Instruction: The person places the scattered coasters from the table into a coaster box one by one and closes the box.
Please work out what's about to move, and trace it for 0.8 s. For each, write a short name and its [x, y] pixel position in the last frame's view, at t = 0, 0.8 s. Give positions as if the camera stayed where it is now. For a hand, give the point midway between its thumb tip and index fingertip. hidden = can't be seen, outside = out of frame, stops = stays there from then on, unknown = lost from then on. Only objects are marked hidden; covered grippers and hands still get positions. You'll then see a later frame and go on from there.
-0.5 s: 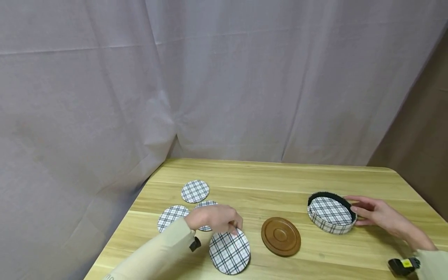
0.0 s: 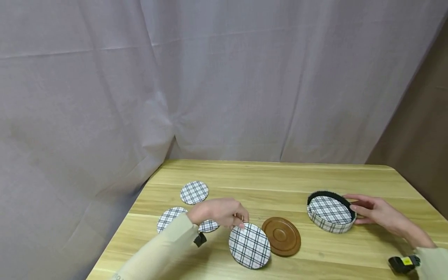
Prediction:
round plaid coaster: [250, 246] [281, 221]
left hand: [250, 227] [274, 208]

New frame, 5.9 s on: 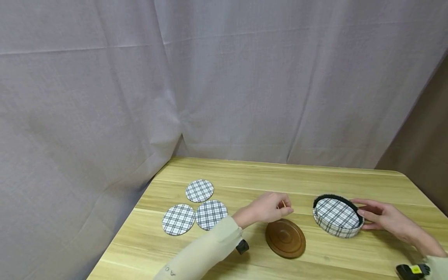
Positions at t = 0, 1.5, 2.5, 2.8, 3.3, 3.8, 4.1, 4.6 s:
round plaid coaster: [211, 214] [211, 214] [213, 217] [214, 216] [215, 212] [217, 210] [221, 208] [239, 200]
left hand: [297, 209] [227, 207] [222, 209] [222, 209] [225, 202] [226, 197] [230, 194] [245, 189]

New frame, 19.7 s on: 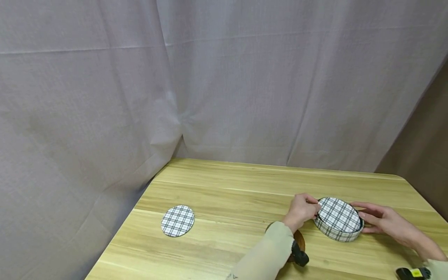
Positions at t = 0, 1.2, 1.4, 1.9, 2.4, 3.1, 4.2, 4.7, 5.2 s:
left hand: [326, 205] [317, 206] [314, 206] [304, 208] [290, 215] [255, 213] [207, 194] [197, 198] [194, 206]

